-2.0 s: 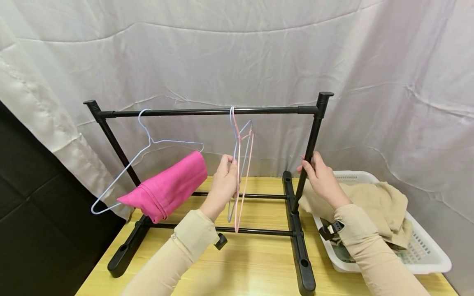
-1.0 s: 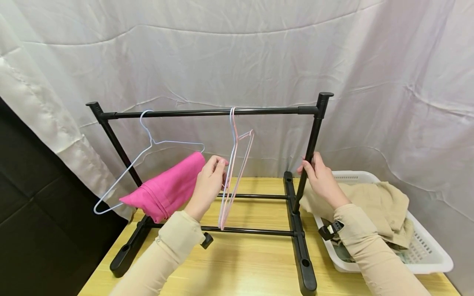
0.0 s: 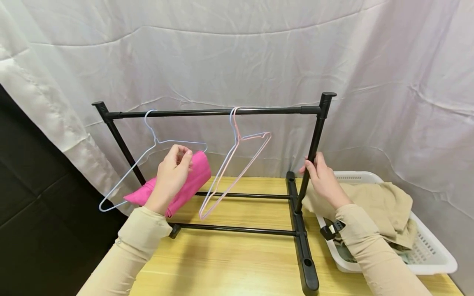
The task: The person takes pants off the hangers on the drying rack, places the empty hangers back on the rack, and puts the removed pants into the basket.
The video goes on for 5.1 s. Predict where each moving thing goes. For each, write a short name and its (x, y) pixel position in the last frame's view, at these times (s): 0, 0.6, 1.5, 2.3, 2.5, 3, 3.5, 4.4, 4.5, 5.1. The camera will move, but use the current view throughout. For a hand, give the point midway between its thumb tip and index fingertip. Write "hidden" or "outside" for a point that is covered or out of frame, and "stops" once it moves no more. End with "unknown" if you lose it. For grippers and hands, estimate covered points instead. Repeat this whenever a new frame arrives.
folded pink pants: (189, 179) (189, 179) (189, 179) (182, 182) (182, 183) (185, 181) (184, 181) (189, 177) (190, 178) (195, 192)
light blue wire hanger: (153, 151) (153, 151) (153, 151) (168, 149) (169, 150) (171, 149) (171, 149) (173, 145) (173, 146) (176, 159)
left hand: (192, 152) (170, 144) (150, 147) (156, 154) (156, 154) (157, 154) (156, 153) (156, 148) (157, 149) (163, 161)

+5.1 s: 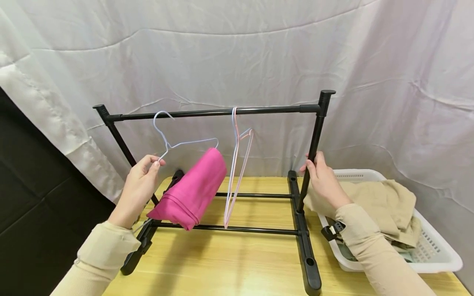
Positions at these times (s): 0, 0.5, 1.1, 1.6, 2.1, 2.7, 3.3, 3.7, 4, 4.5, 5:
folded pink pants: (193, 190) (192, 195) (196, 198) (201, 196) (205, 201) (207, 207) (211, 205) (214, 204) (212, 202) (206, 206) (203, 208)
light blue wire hanger: (170, 156) (172, 161) (178, 164) (184, 165) (187, 167) (192, 174) (194, 177) (194, 177) (193, 177) (186, 181) (178, 182)
left hand: (164, 162) (166, 168) (173, 171) (181, 171) (188, 175) (193, 184) (196, 189) (196, 190) (195, 189) (188, 191) (181, 190)
right hand: (309, 157) (307, 172) (269, 214) (239, 230) (225, 232) (212, 230) (213, 224) (213, 223) (213, 217) (214, 212) (213, 210)

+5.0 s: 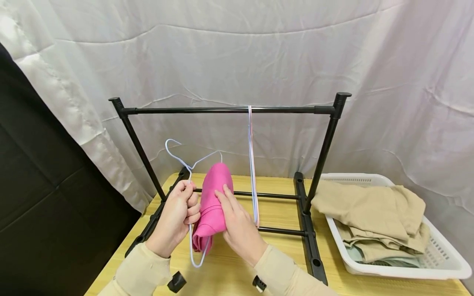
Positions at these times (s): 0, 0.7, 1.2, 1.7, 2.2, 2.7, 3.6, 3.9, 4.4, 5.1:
folded pink pants: (213, 204) (215, 205) (216, 203) (217, 202) (217, 204) (213, 210) (218, 214) (220, 214) (224, 213) (238, 209)
light blue wire hanger: (192, 177) (190, 179) (188, 179) (187, 180) (186, 180) (185, 182) (184, 186) (184, 188) (184, 188) (180, 182)
left hand: (194, 185) (189, 184) (186, 186) (184, 187) stops
right hand: (224, 206) (232, 204) (236, 202) (238, 197) (237, 198) (228, 208) (229, 208) (231, 206) (238, 204) (263, 181)

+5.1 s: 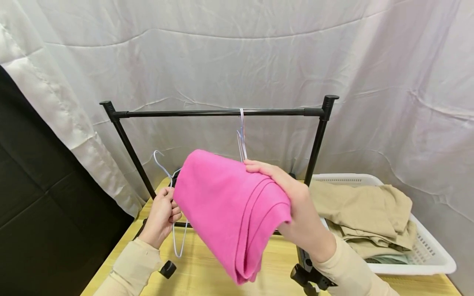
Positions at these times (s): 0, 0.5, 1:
folded pink pants: (230, 210) (255, 201) hidden
light blue wire hanger: (173, 185) (177, 185) (182, 189)
right hand: (254, 182) (279, 169) unknown

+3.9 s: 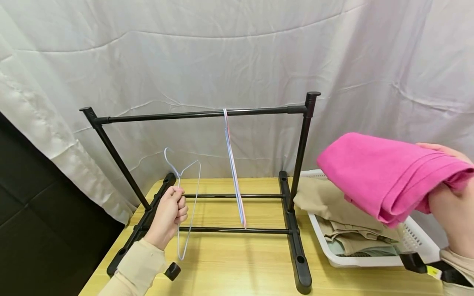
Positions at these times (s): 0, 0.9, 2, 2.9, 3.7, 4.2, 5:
folded pink pants: (389, 174) (335, 166) (336, 195) (340, 194) (341, 195) (351, 184) (346, 201)
right hand: (421, 157) (359, 156) (359, 211) (371, 198) (352, 213) (370, 198) (352, 229)

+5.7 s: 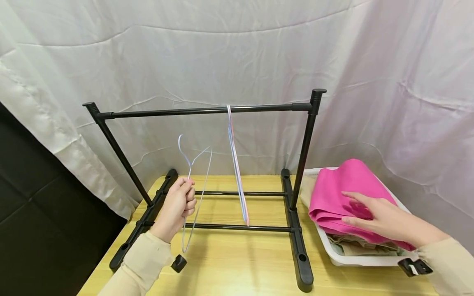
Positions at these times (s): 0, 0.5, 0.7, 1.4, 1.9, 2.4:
light blue wire hanger: (196, 181) (196, 173) (195, 169) (196, 155) (205, 148) hidden
left hand: (193, 182) (193, 173) (192, 170) (193, 155) (202, 147) unknown
right hand: (342, 207) (329, 183) (324, 175) (308, 159) (303, 158) unknown

